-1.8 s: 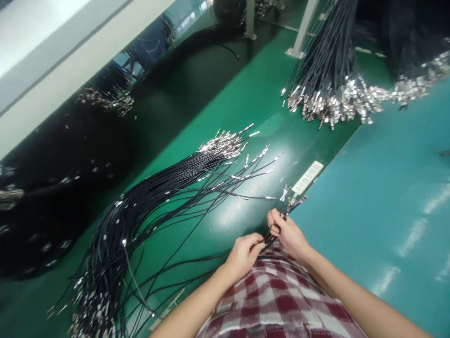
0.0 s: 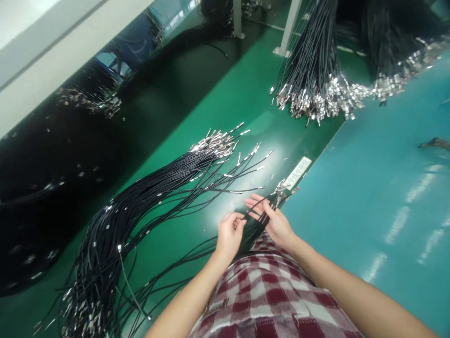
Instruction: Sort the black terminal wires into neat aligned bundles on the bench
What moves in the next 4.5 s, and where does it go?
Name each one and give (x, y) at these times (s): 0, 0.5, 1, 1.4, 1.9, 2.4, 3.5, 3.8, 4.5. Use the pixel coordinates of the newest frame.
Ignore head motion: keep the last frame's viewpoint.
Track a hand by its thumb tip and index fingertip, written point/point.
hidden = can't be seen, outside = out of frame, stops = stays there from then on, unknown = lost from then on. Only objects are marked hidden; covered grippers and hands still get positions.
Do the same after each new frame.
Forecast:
gathered bundle of black terminal wires: (250, 235) (235, 250) (232, 251) (236, 248) (246, 241) (247, 246) (235, 255) (246, 250) (250, 248)
single black terminal wire: hidden (222, 186) (204, 193) (207, 218) (219, 239) hidden hidden hidden hidden
single black terminal wire: hidden hidden hidden hidden hidden hidden (209, 210) (234, 215) (218, 226)
left hand: (245, 224)/(248, 224) (224, 191)/(224, 193) (203, 193)/(203, 194) (206, 221)/(207, 221) (220, 244)/(221, 249) (228, 260)/(231, 260) (212, 210)/(208, 212) (240, 221)/(234, 224) (240, 243)/(241, 246)
right hand: (264, 199)/(255, 200) (268, 200)/(265, 209) (266, 201)/(264, 210) (255, 199)/(252, 201) (263, 202)/(257, 204) (267, 200)/(260, 197) (259, 207)/(256, 210) (240, 213)/(243, 215) (262, 207)/(259, 212)

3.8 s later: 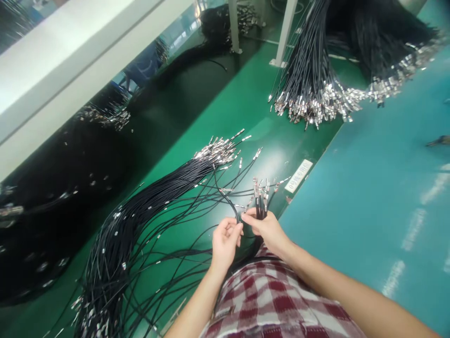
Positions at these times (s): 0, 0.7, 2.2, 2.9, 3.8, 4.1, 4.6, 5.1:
gathered bundle of black terminal wires: (250, 252) (254, 250) (213, 268) (231, 259) (232, 254) (222, 257) (247, 254) (256, 248)
single black terminal wire: (237, 218) (222, 229) hidden hidden hidden hidden hidden hidden
single black terminal wire: hidden hidden (219, 198) (219, 198) (222, 199) (238, 219) hidden hidden
single black terminal wire: hidden hidden hidden hidden hidden hidden (234, 207) (249, 226)
left hand: (243, 223)/(238, 226) (243, 245)/(245, 249) (196, 288)/(187, 295) (208, 190)/(210, 193) (228, 210)/(230, 212) (258, 213)/(259, 215) (242, 211)/(242, 208) (249, 228)/(252, 232)
right hand: (242, 215)/(246, 217) (264, 209)/(262, 214) (278, 191)/(279, 223) (273, 204)/(277, 223) (265, 207)/(261, 211) (262, 211)/(257, 209) (276, 214)/(276, 228) (281, 212)/(274, 213)

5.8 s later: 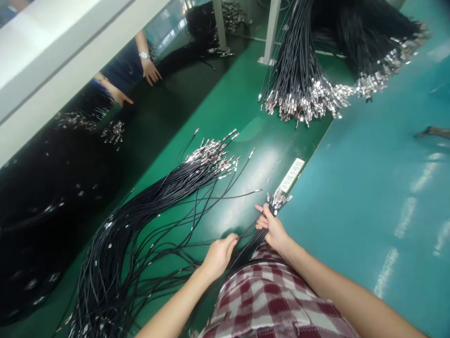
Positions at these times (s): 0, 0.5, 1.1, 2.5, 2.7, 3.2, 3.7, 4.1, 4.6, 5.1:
gathered bundle of black terminal wires: (245, 253) (239, 260) (242, 257) (243, 250) (242, 255) (241, 255) (233, 261) (237, 258) (249, 253) (254, 252)
single black terminal wire: (214, 201) (206, 201) (212, 202) (231, 248) (231, 245) hidden hidden hidden hidden hidden
single black terminal wire: hidden hidden hidden hidden hidden hidden hidden (225, 222) (245, 236) (245, 233)
left hand: (238, 238)/(242, 242) (209, 205)/(208, 203) (236, 229)/(238, 233) (231, 252)/(232, 255) (231, 247)/(232, 251) (224, 255)/(226, 257) (214, 255)/(214, 261) (223, 230)/(226, 229) (247, 237)/(250, 240) (246, 244)/(251, 244)
right hand: (263, 204)/(257, 208) (262, 210)/(262, 218) (259, 208)/(259, 215) (253, 205)/(253, 208) (250, 212)/(250, 212) (256, 209)/(254, 212) (262, 202)/(260, 212) (260, 207)/(262, 211) (263, 210)/(262, 210) (265, 217)/(265, 211)

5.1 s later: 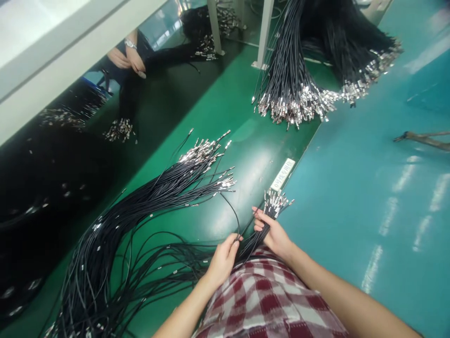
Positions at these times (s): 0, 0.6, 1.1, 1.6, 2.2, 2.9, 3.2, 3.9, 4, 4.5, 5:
gathered bundle of black terminal wires: (246, 249) (244, 252) (208, 262) (216, 264) (220, 256) (241, 247) (239, 254) (232, 265) (232, 262) (238, 262) (231, 262)
single black terminal wire: (238, 231) (238, 260) hidden hidden hidden hidden hidden hidden hidden hidden hidden
single black terminal wire: hidden hidden hidden hidden (206, 190) (235, 238) (237, 247) hidden hidden hidden hidden
single black terminal wire: hidden hidden hidden hidden hidden (181, 228) (181, 228) (181, 228) (200, 226) (207, 250) hidden
left hand: (239, 241)/(244, 242) (236, 263)/(241, 262) (191, 245)/(188, 265) (185, 212)/(186, 210) (209, 191)/(211, 196) (230, 264)/(229, 275) (234, 284)/(229, 290) (211, 249)/(208, 254) (214, 226)/(213, 226) (238, 226)/(239, 227) (175, 212)/(177, 215)
right hand: (257, 214)/(258, 209) (257, 212)/(257, 217) (251, 191)/(256, 217) (257, 200)/(262, 214) (255, 198)/(260, 210) (247, 200)/(241, 203) (240, 201)/(235, 205) (246, 203)/(250, 213) (247, 205)/(250, 211) (250, 209)/(252, 215) (249, 206)/(251, 208)

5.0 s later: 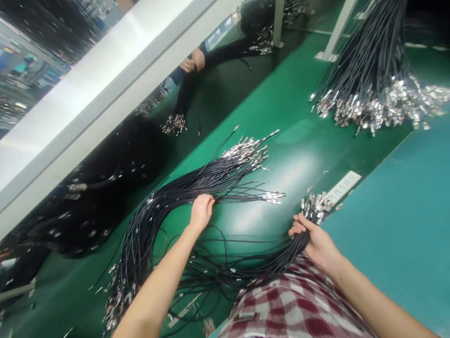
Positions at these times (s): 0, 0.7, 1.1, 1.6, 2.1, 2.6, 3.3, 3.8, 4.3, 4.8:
gathered bundle of black terminal wires: (267, 266) (274, 269) (271, 265) (273, 263) (272, 267) (272, 263) (280, 259) (279, 265) (252, 262) (266, 258)
single black terminal wire: hidden hidden (232, 202) (262, 225) hidden hidden hidden hidden hidden hidden
single black terminal wire: hidden hidden hidden hidden hidden (249, 201) (272, 243) hidden hidden hidden
left hand: (215, 201)/(216, 204) (245, 227)/(244, 231) (234, 205)/(234, 206) (263, 225)/(264, 230) (269, 219)/(267, 222) (250, 201)/(249, 203) (274, 247)/(279, 242) (278, 230)/(280, 230) (290, 244)/(292, 247) (255, 215)/(252, 207)
right hand: (295, 213)/(297, 216) (296, 212)/(298, 219) (297, 212)/(301, 219) (294, 211)/(295, 215) (300, 213)/(299, 218) (298, 208)/(296, 215) (296, 213)/(291, 217) (322, 239)/(321, 251) (296, 226)/(290, 225) (298, 220)/(297, 226)

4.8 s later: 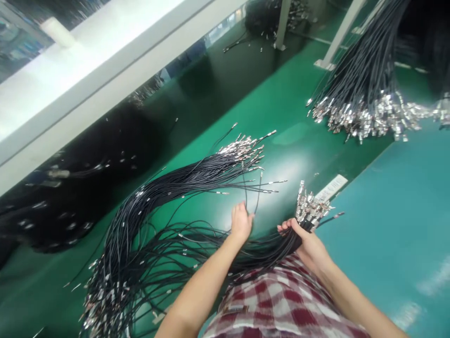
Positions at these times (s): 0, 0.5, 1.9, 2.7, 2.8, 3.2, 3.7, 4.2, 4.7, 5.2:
gathered bundle of black terminal wires: (257, 253) (264, 249) (247, 258) (257, 253) (258, 255) (265, 252) (265, 257) (282, 249) (266, 251) (248, 258)
single black terminal wire: hidden hidden (200, 198) (233, 203) (232, 231) (259, 215) (263, 214) (280, 235) hidden hidden
single black terminal wire: hidden hidden hidden hidden hidden (216, 208) (216, 208) (216, 208) (216, 208) (222, 223)
left hand: (247, 212)/(245, 204) (259, 238)/(258, 243) (202, 200)/(199, 197) (235, 205)/(231, 212) (231, 232)/(224, 236) (266, 228)/(259, 223) (281, 223)/(273, 228) (280, 249)/(277, 260) (266, 262)/(260, 273) (224, 220)/(222, 221)
right hand: (289, 217)/(287, 223) (288, 212)/(288, 219) (302, 213)/(310, 230) (308, 212)/(312, 228) (307, 212)/(312, 228) (309, 214)/(309, 222) (312, 220)/(308, 220) (302, 210)/(301, 216) (297, 207)/(295, 209) (309, 215)/(311, 225)

